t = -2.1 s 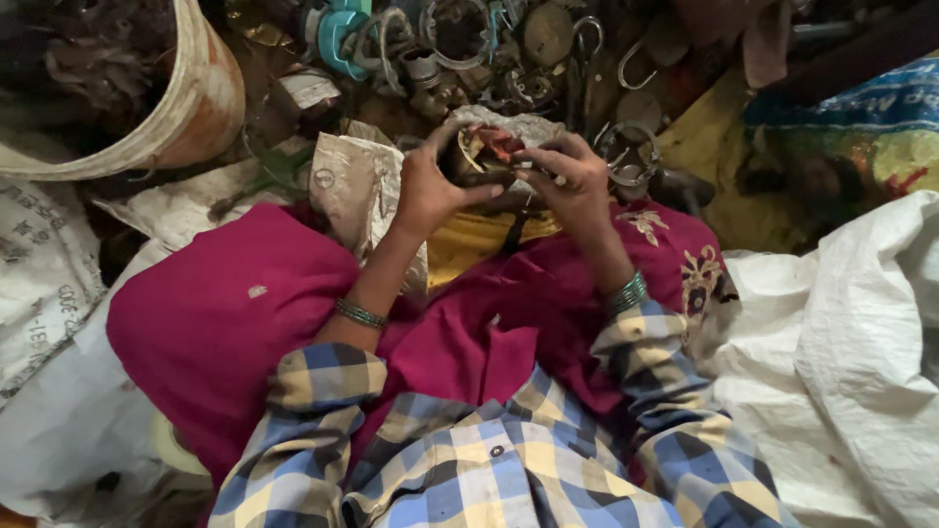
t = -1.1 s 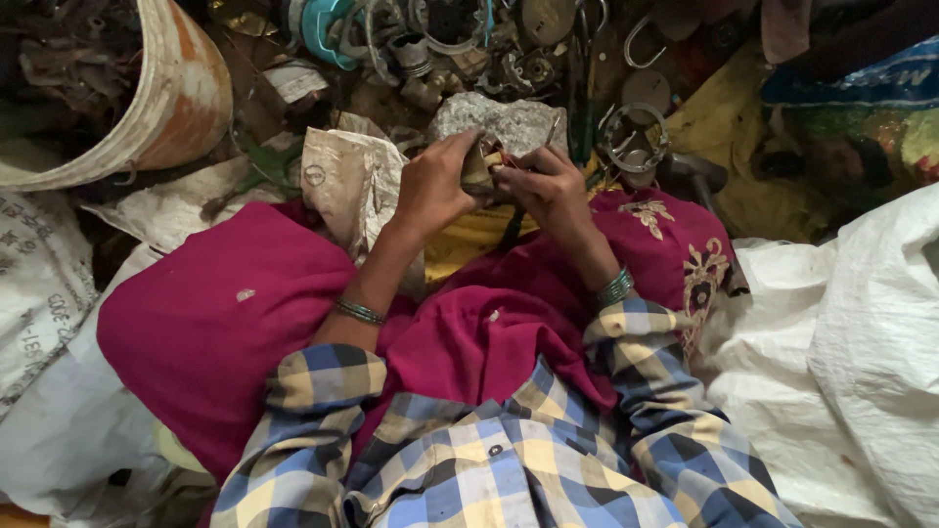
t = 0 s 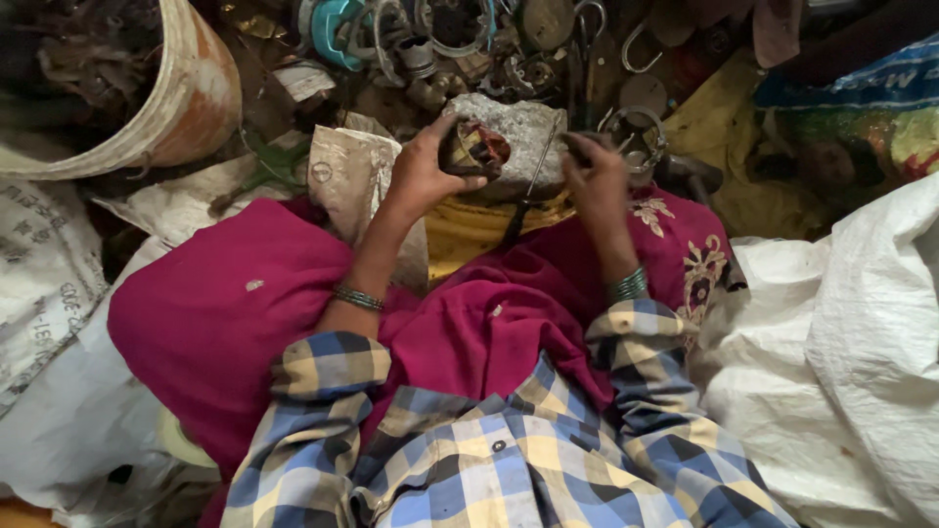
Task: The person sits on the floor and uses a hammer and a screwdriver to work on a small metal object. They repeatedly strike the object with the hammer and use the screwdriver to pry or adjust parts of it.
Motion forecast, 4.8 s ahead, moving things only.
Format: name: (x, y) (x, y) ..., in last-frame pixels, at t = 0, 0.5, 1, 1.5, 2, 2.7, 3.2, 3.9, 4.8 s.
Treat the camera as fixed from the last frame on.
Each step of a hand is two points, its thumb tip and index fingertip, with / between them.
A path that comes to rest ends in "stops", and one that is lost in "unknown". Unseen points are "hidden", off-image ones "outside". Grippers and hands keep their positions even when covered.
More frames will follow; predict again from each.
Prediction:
small metal motor stator: (472, 151) (478, 162) (472, 144) (455, 123) (454, 128) (454, 130) (455, 134) stops
copper wire coil: (491, 147) (496, 156) (493, 141) (476, 117) (478, 126) (478, 129) (479, 134) (480, 146) (478, 141)
left hand: (481, 182)/(457, 116) (480, 198)/(468, 123) (442, 158)/(462, 108) (463, 156)/(428, 94) (458, 161)/(434, 95) (440, 155)/(437, 95) (453, 157)/(436, 100) (444, 173)/(446, 110) (438, 174)/(439, 111)
right hand: (560, 158)/(562, 134) (502, 177)/(509, 142) (520, 164)/(536, 129) (588, 134)/(592, 119) (573, 130)/(587, 133) (602, 109)/(617, 100) (577, 126)/(584, 125) (579, 102)/(590, 105) (622, 98)/(638, 88)

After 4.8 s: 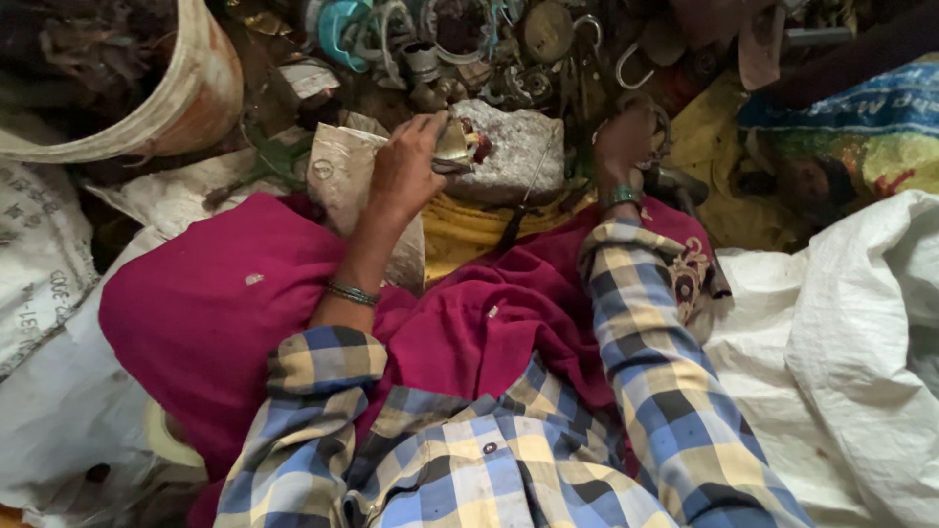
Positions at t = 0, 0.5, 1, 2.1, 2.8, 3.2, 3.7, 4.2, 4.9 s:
small metal motor stator: (456, 145) (457, 144) (458, 144) (467, 156) (465, 157) (462, 161) (465, 152) (481, 178) (466, 168)
copper wire coil: (478, 147) (479, 146) (480, 146) (487, 154) (487, 155) (484, 161) (486, 151) (503, 175) (483, 163)
long metal snips: (577, 100) (576, 98) (600, 93) (563, 188) (663, 219) (529, 198) (514, 199) (527, 190) (503, 200)
left hand: (438, 177)/(441, 115) (435, 171)/(441, 112) (445, 173)/(440, 110) (448, 184)/(459, 125) (437, 174)/(455, 128) (451, 184)/(452, 125) (456, 182)/(452, 124) (488, 165)/(464, 154) (458, 144)/(427, 114)
right hand: (614, 113)/(629, 104) (575, 136)/(579, 134) (611, 123)/(615, 93) (560, 231)/(569, 208) (642, 249)/(616, 223) (528, 219)/(530, 203) (515, 225)/(508, 215) (529, 213)/(511, 226) (505, 214)/(496, 229)

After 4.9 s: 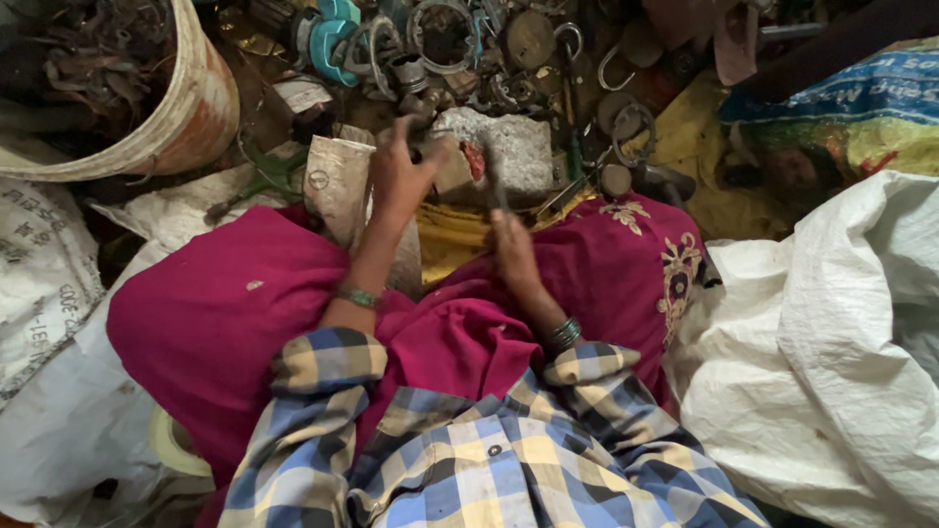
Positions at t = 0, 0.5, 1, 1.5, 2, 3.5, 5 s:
small metal motor stator: (458, 167) (458, 158) (461, 173) (447, 143) (471, 164) (472, 164) (467, 173)
copper wire coil: (474, 161) (481, 155) (477, 154) (463, 125) (495, 152) (494, 154) (484, 168)
long metal snips: (496, 198) (491, 209) (485, 211) (489, 198) (563, 162) (661, 223) (453, 242)
left hand: (449, 144)/(417, 117) (482, 187)/(452, 125) (459, 214)/(456, 145) (460, 169)/(431, 121) (468, 194)/(460, 136) (468, 194)/(461, 139) (431, 121)/(453, 133)
right hand: (499, 211)/(491, 227) (496, 210)/(482, 226) (494, 211)/(477, 228) (500, 211)/(482, 226) (564, 196)/(552, 188) (567, 205)/(566, 182) (486, 180)/(501, 183)

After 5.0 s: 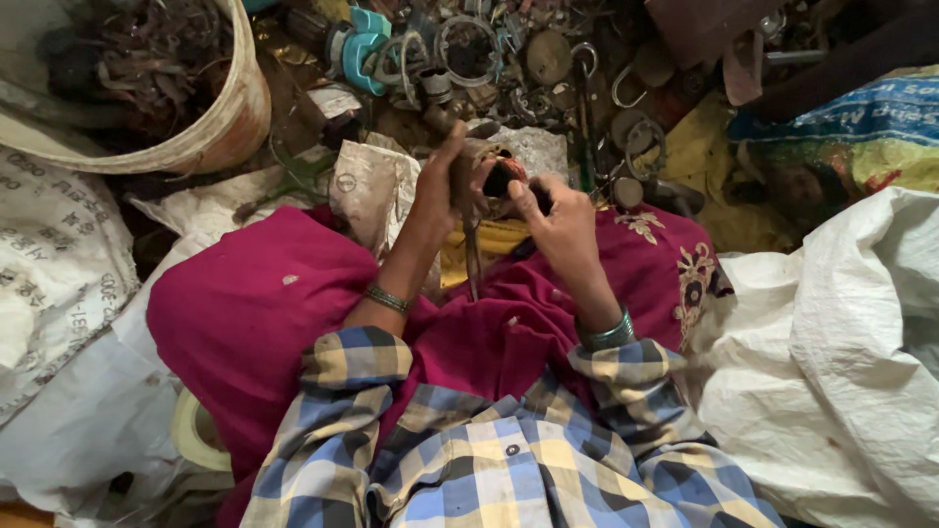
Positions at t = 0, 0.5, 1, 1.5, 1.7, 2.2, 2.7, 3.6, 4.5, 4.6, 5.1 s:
small metal motor stator: (491, 179) (490, 192) (424, 135) (472, 156) (490, 149) (507, 132) (528, 150) stops
copper wire coil: (508, 175) (509, 190) (564, 202) (658, 107) (628, 111) (561, 135) (560, 157) (556, 163) (548, 169) (554, 162) (567, 160)
left hand: (459, 129)/(478, 141) (479, 139)/(483, 135) (389, 92)/(402, 90) (481, 125)/(453, 120) (519, 163)/(489, 131) (527, 133)/(509, 117) (548, 162)/(547, 147) (520, 134)/(523, 134) (526, 141)/(524, 140) (518, 136)/(521, 134) (550, 167)/(552, 160)
right hand: (512, 186)/(524, 189) (513, 205)/(518, 197) (603, 212)/(592, 193) (674, 141)/(653, 149) (640, 146)/(618, 148) (584, 164)/(566, 163) (575, 180)/(569, 155) (573, 168)/(558, 159) (564, 177)/(561, 159) (568, 170)/(560, 157) (578, 175)/(569, 169)

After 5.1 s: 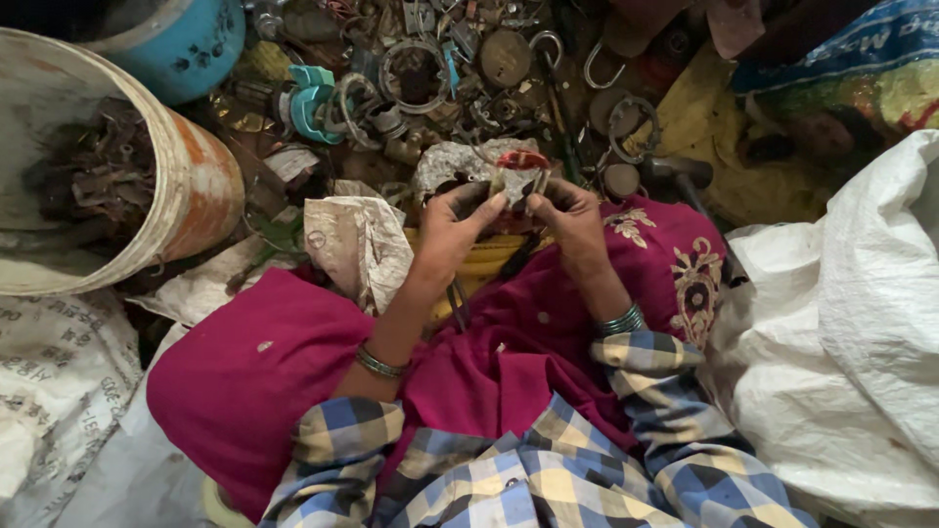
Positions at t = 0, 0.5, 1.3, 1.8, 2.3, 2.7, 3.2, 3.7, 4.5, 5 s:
small metal motor stator: (452, 198) (452, 198) (452, 198) (454, 198) (356, 181) (354, 203) stops
copper wire coil: (518, 185) (523, 194) (516, 190) (546, 170) (516, 173) (493, 180) (418, 189) (425, 199) stops
long metal snips: (455, 293) (455, 293) (455, 293) (455, 293) (455, 293) (455, 293) (429, 278) (434, 271) (441, 267) (441, 267)
left hand: (498, 199)/(502, 189) (518, 223)/(505, 204) (490, 207)/(482, 195) (483, 222)/(461, 171) (380, 197)/(355, 176) (458, 190)/(439, 162) (409, 193)/(395, 185) (419, 199)/(404, 193) (427, 204)/(407, 192) (428, 201)/(413, 194)
right hand: (533, 198)/(525, 191) (530, 197)/(527, 192) (541, 190)/(530, 180) (571, 173)/(565, 164) (538, 182)/(530, 167) (523, 189)/(511, 177) (439, 307)/(459, 287) (452, 300)/(460, 274) (572, 163)/(578, 156) (562, 230)/(566, 228)

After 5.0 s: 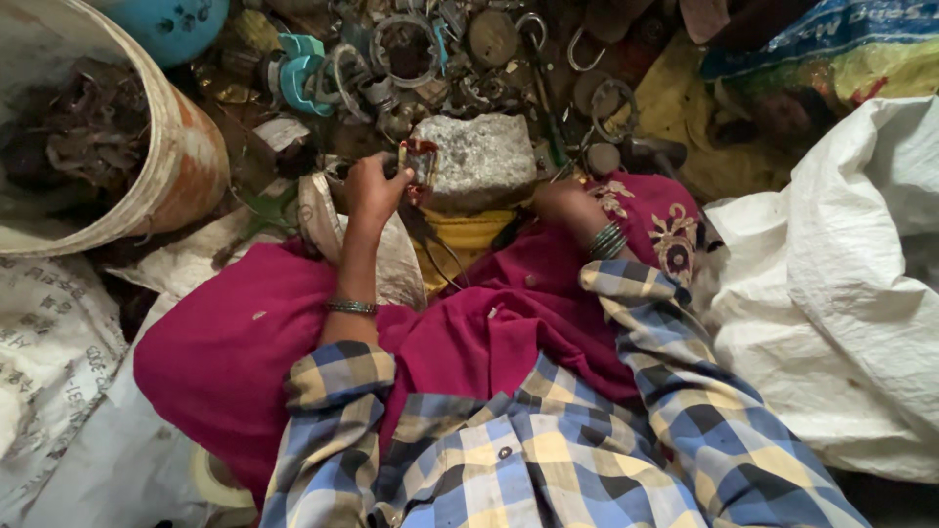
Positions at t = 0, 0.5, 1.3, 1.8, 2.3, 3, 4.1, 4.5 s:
copper wire coil: (417, 170) (417, 164) (423, 156) (394, 132) (412, 160) (416, 159) (419, 163) (412, 156)
steel hammer: (657, 157) (657, 157) (657, 157) (651, 158) (648, 148) (606, 76) (476, 144) (485, 133)
left hand: (412, 169)/(397, 163) (413, 178)/(397, 150) (415, 170)/(404, 144) (386, 144)/(374, 131) (404, 163)/(395, 158) (404, 168)/(391, 165) (408, 170)/(390, 171) (403, 161)/(386, 166)
right hand: (542, 205)/(545, 204) (575, 115)/(576, 113) (666, 117)/(673, 111) (655, 159)/(665, 156) (652, 173)/(664, 169) (604, 108)/(590, 132) (460, 171)/(466, 145) (477, 167)/(483, 164)

